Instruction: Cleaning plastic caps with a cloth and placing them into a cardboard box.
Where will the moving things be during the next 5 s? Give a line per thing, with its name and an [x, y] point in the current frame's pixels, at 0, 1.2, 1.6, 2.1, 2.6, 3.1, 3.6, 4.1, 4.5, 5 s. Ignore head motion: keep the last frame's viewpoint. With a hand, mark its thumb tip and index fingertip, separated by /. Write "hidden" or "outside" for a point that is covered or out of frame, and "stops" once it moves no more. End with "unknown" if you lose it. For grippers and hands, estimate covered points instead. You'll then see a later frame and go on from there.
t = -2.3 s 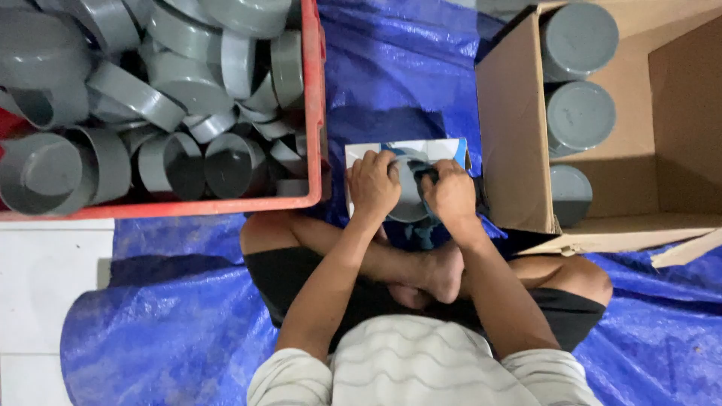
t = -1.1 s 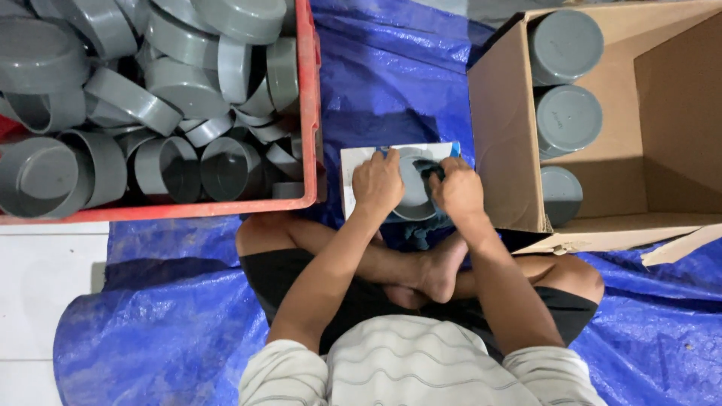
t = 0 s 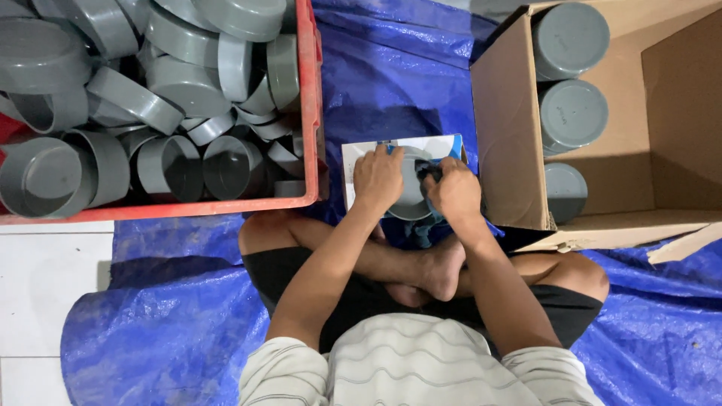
dark teal cloth: [428, 177] [430, 174] [434, 171] [419, 172] [419, 176] [411, 188] [429, 183] [412, 173] [429, 171] [405, 194]
right hand: [429, 180]/[441, 174] [432, 175]/[443, 169] [435, 174]/[448, 166] [410, 195]/[413, 175] [385, 203]/[411, 177] [384, 221]/[397, 185] [384, 208]/[425, 182] [371, 216]/[398, 174] [382, 204]/[417, 169] [374, 236]/[384, 201]

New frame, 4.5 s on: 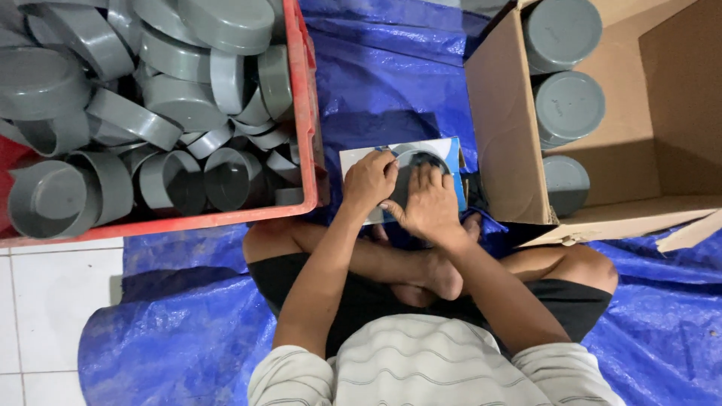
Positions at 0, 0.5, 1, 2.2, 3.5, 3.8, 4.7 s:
dark teal cloth: [426, 170] [403, 195] [423, 195] [404, 191] [414, 173] [407, 191] [406, 189]
left hand: [396, 166]/[394, 164] [391, 165]/[396, 159] [380, 166]/[386, 155] [386, 162]/[390, 159] [381, 166]/[380, 161] [380, 163]/[385, 151] [385, 160]/[388, 154]
right hand: [381, 207]/[414, 169] [374, 238]/[383, 203] [379, 222]/[416, 188] [373, 234]/[381, 197] [386, 204]/[403, 172] [384, 222]/[394, 189] [375, 227]/[387, 189]

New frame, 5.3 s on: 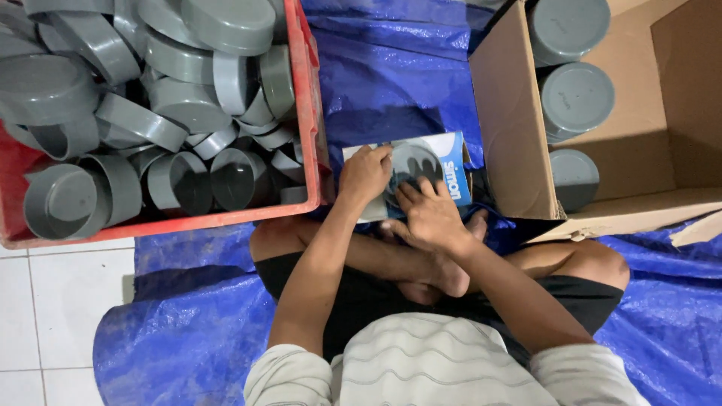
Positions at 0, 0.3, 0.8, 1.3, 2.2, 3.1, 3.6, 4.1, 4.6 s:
gray plastic cap: [413, 173] [413, 172] [415, 173] [409, 170] [402, 171] [387, 154] [405, 149] [425, 168] [414, 178]
dark teal cloth: [411, 189] [410, 183] [420, 166] [418, 161] [406, 174] [430, 197] [415, 170] stops
left hand: [388, 158]/[392, 152] [389, 157]/[391, 151] [390, 159]/[383, 157] [389, 152]/[385, 152] [381, 156]/[378, 151] [351, 151]/[353, 136] [368, 149]/[366, 138] [415, 181]/[384, 145] [405, 210]/[391, 159]
right hand: [383, 225]/[397, 190] [381, 216]/[396, 182] [390, 201]/[412, 164] [381, 199]/[412, 161] [377, 218]/[393, 174] [428, 166]/[429, 158] [427, 185]/[438, 136] [445, 182]/[459, 152] [415, 218]/[433, 179]

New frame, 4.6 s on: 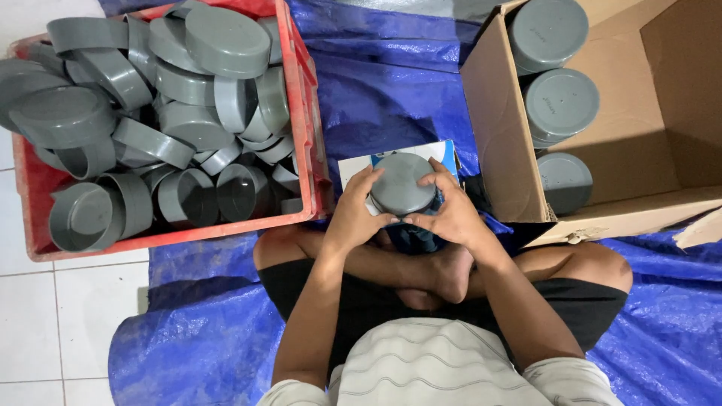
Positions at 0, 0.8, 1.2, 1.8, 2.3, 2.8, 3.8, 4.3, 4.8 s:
gray plastic cap: [403, 184] [505, 178] [579, 194] [602, 186] [578, 171] [560, 180] [561, 178] [557, 180] [561, 196]
left hand: [395, 215]/[380, 166] [490, 215]/[505, 162] [566, 228]/[601, 168] [600, 217]/[628, 159] [565, 198]/[601, 143] [551, 198]/[578, 147] [560, 186]/[575, 152] [556, 189]/[558, 175] [526, 192]/[536, 168]
right hand: [406, 222]/[422, 184] [504, 221]/[537, 176] [579, 239]/[630, 202] [605, 227]/[658, 189] [588, 208]/[620, 159] [578, 205]/[590, 157] [578, 195]/[605, 151] [575, 196]/[607, 153] [557, 197]/[575, 162]

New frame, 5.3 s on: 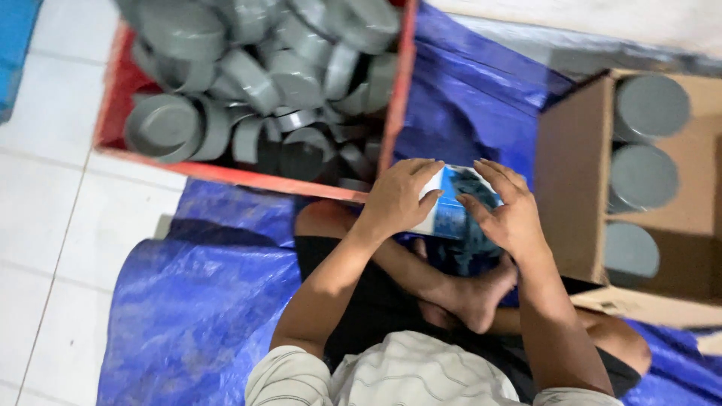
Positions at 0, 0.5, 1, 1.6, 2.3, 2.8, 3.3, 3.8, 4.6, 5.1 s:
gray plastic cap: [164, 127] [164, 127] [164, 127] [164, 127] [191, 141] [227, 129] [484, 165] [574, 219] [541, 220] [521, 140]
left hand: [441, 192]/[445, 164] [284, 167]/[271, 140] [247, 160]/[227, 141] [176, 153]/[130, 149] [181, 160]/[122, 152] [201, 188]/[129, 153] [487, 268]/[431, 189] [565, 297]/[546, 207] [528, 297]/[485, 209] [519, 186]/[500, 109]
right hand: [460, 197]/[474, 166] [321, 170]/[320, 133] [266, 156]/[251, 118] [211, 153]/[184, 115] [202, 166]/[176, 116] [242, 173]/[225, 102] [501, 233]/[549, 167] [581, 283]/[660, 238] [559, 301]/[638, 234] [534, 197]/[570, 131]

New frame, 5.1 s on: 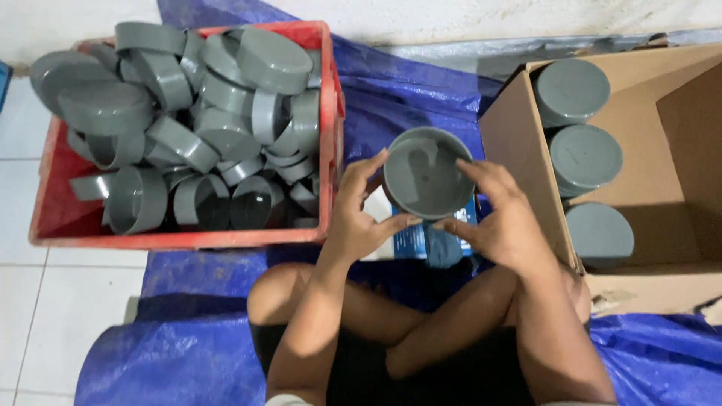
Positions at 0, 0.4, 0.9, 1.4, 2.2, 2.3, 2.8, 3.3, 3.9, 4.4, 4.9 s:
dark teal cloth: [444, 245] [444, 245] [444, 245] [444, 245] [444, 245] [444, 245] [444, 245] [444, 245] [444, 245] [454, 247] [479, 236]
gray plastic cap: [429, 173] [425, 177] [419, 182] [450, 193] [426, 195] [423, 200] [422, 197] [420, 201] [415, 205] [411, 203] [409, 199]
left hand: [418, 218]/[383, 151] [415, 219]/[385, 161] [414, 223]/[381, 162] [437, 233]/[408, 170] [414, 236]/[386, 176] [406, 233]/[379, 176] [401, 207]/[390, 184] [403, 209]/[388, 179] [410, 248]/[390, 180] [402, 242]/[389, 181] [405, 237]/[388, 179]
right hand: [445, 225]/[458, 160] [437, 224]/[456, 168] [429, 228]/[450, 176] [451, 240]/[485, 183] [442, 234]/[466, 179] [440, 226]/[459, 183] [455, 200]/[463, 175] [451, 200]/[449, 180] [438, 210]/[442, 190] [463, 222]/[460, 212] [489, 224]/[485, 211]

